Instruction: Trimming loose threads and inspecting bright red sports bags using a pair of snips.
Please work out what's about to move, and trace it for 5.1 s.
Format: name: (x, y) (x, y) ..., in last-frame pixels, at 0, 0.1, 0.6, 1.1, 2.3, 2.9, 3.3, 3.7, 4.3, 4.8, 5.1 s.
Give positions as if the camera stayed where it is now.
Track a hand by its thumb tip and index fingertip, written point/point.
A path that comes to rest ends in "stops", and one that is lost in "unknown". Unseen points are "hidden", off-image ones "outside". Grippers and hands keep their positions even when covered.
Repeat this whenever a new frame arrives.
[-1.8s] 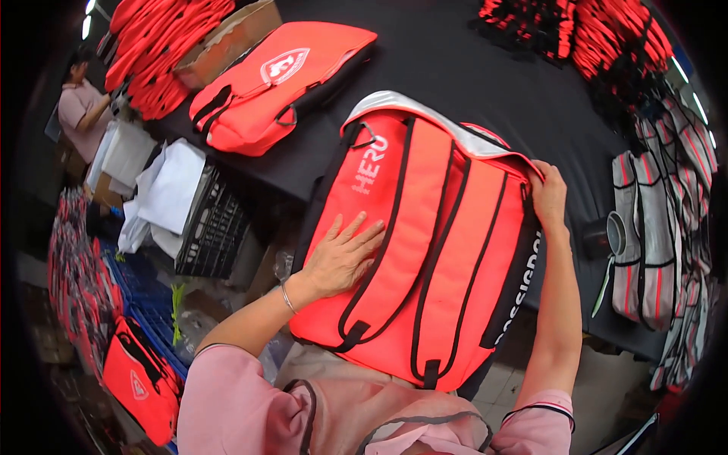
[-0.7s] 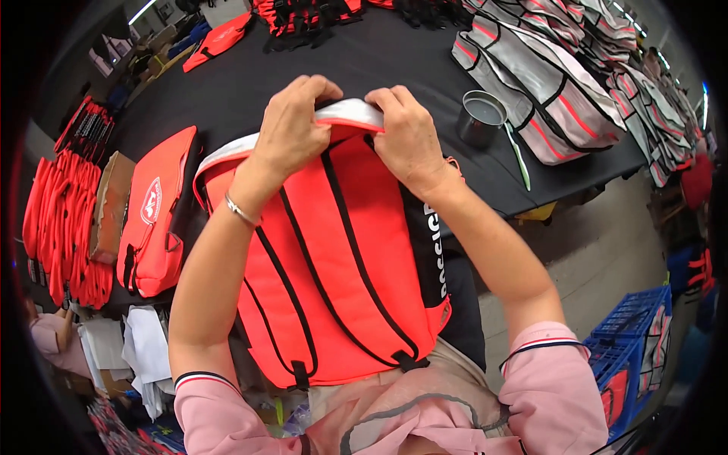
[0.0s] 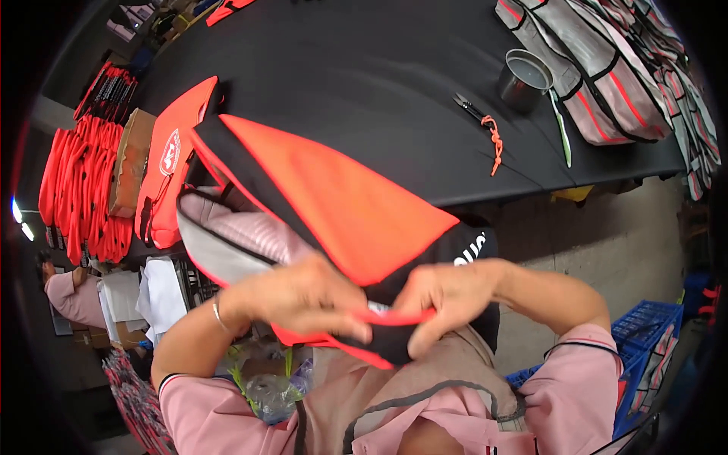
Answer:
bright red HERO backpack: (336, 239) (338, 241) (346, 221) (392, 236) (308, 239) (275, 279) (386, 309) (389, 287) (370, 227) (386, 231) (351, 220)
left hand: (364, 340)/(348, 329) (368, 244)/(348, 256) (399, 189)/(414, 177) (327, 190)/(319, 139) (211, 133)/(207, 114) (210, 175)/(213, 160) (261, 384)/(266, 364) (177, 320)/(218, 248) (156, 170)/(178, 135) (162, 168)/(199, 167) (146, 186)/(171, 185)
right hand: (413, 351)/(428, 344) (386, 239)/(417, 276) (377, 110)/(385, 137) (386, 84)/(399, 121) (243, 119)/(222, 91) (248, 136)/(203, 122) (300, 420)/(310, 405) (214, 322)/(275, 302) (183, 209)/(210, 136) (190, 189)/(241, 163) (375, 109)/(364, 86)

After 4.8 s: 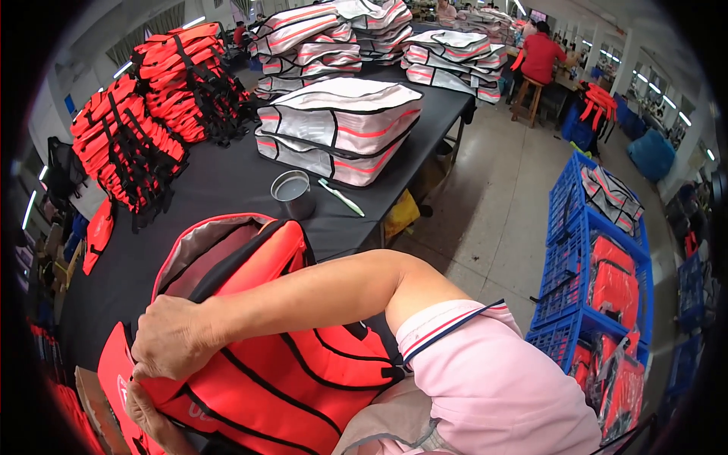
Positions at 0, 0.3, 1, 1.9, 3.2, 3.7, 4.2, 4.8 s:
bright red HERO backpack: (267, 353) (245, 360) (255, 329) (264, 359) (280, 358) (283, 356) (278, 348) (277, 359)
thread snips with orange cord: (274, 246) (274, 246) (274, 246) (274, 246) (274, 246) (277, 243) (280, 240) (241, 256)
left hand: (128, 381)/(149, 376) (124, 401)/(139, 397) (144, 339)/(139, 332) (146, 313)/(151, 318) (174, 309)/(168, 312) (176, 311)/(168, 311) (239, 282)/(220, 271) (274, 309)/(256, 296)
right hand: (150, 378)/(166, 357) (204, 294)/(196, 283) (200, 237)/(195, 223) (188, 258)/(195, 255) (206, 260)/(209, 251) (211, 247)/(219, 243) (292, 240)/(291, 233) (250, 271)/(251, 248)

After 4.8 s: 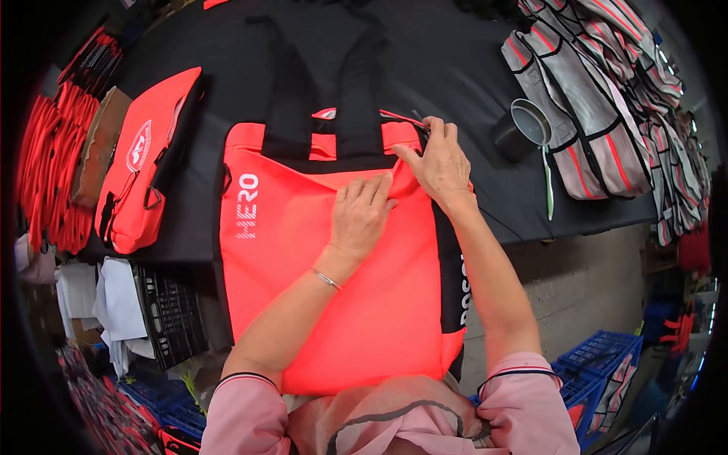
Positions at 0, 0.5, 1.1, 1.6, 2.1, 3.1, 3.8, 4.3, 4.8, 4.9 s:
thread snips with orange cord: (423, 126) (429, 131) (427, 132) (395, 146) (392, 150) (408, 149) (366, 152) (383, 139) (388, 147) (400, 145)
left hand: (391, 201)/(389, 173) (385, 161)/(382, 152) (369, 158)/(364, 160) (365, 155)/(362, 159) (373, 167)/(371, 170) (357, 160)/(351, 158) (341, 155)/(339, 156) (387, 223)/(382, 222) (313, 168)/(309, 162) (321, 164)/(315, 160)
right hand: (408, 144)/(430, 123) (408, 155)/(432, 133) (406, 156)/(431, 131) (395, 149)/(400, 135) (393, 155)/(398, 143) (398, 159)/(406, 141) (364, 156)/(375, 141) (372, 147)/(388, 138) (381, 148)/(394, 135) (388, 145)/(396, 135)

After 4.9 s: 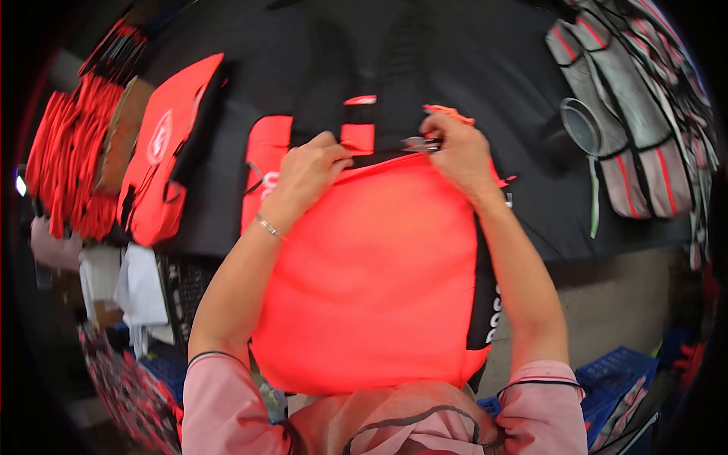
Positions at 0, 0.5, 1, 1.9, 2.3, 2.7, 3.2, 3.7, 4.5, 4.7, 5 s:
bright red HERO backpack: (373, 250) (384, 264) (380, 257) (366, 251) (366, 248) (354, 250) (352, 269) (353, 281) (345, 274) stops
thread snips with orange cord: (424, 143) (385, 142) (391, 122) (346, 155) (374, 133) (375, 163) (353, 205) (311, 217) (302, 192) (291, 193) (298, 187)
left hand: (337, 164)/(332, 160) (306, 155)/(303, 156) (314, 154)/(316, 154) (322, 155)/(322, 159) (376, 230)/(370, 227) (278, 161)/(249, 135) (263, 212)/(264, 187) (258, 226)/(266, 197) stops
right hand: (410, 144)/(419, 133) (394, 138)/(402, 136) (382, 141)/(394, 116) (346, 160)/(356, 146) (362, 148)/(373, 128) (359, 161)/(365, 152) (326, 211)/(343, 205) (304, 203)/(299, 200) (306, 201)/(308, 179) (294, 201)/(302, 184) (296, 192)/(305, 175)

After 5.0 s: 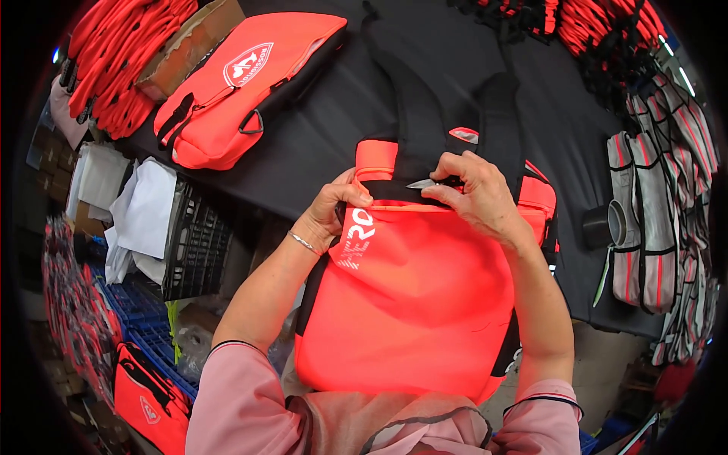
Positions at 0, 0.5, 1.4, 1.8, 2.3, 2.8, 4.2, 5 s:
bright red HERO backpack: (419, 273) (427, 258) (436, 272) (422, 264) (418, 261) (417, 262) (418, 274) (418, 264)
thread snips with orange cord: (433, 183) (516, 155) (536, 236) (487, 269) (491, 317) (480, 321) (445, 350) (453, 331)
left hand: (367, 198)/(380, 173) (400, 133)/(413, 95) (508, 138)/(501, 113) (453, 306)/(468, 288) (443, 307)/(455, 299) (436, 315)/(454, 310) (394, 405)/(408, 388) (402, 369)/(401, 356)
right hand: (430, 186)/(445, 176) (504, 148)/(521, 143) (510, 228)/(514, 212) (474, 260)/(465, 274) (486, 316)/(490, 308) (473, 324)/(484, 320) (425, 356)/(429, 358) (433, 330)/(434, 340)

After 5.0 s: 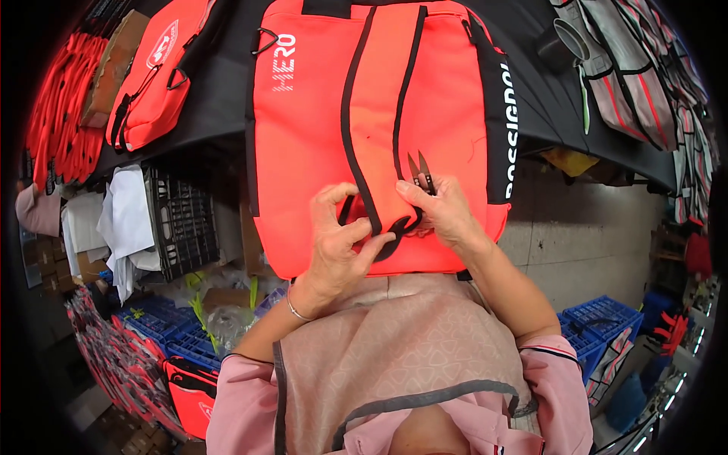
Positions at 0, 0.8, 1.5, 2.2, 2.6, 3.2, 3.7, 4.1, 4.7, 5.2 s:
thread snips with orange cord: (422, 176) (449, 235) (431, 181) (440, 179) (468, 199) (449, 223) (468, 211) (456, 223) stops
left hand: (387, 239)/(379, 223) (407, 199)/(390, 213) (394, 208)/(403, 215) (398, 201)/(394, 211) (401, 231)/(399, 213) (407, 209)/(403, 203) (400, 222)/(394, 217) (405, 237)/(408, 223) (404, 236)/(414, 221) (402, 232)/(403, 230)
right hand: (399, 180)/(407, 194) (423, 230)/(433, 222) (416, 205)/(419, 200) (415, 198)/(427, 201) (445, 211)/(439, 194) (441, 232)/(457, 211) (454, 222)/(468, 202) (451, 232)/(467, 212) stops

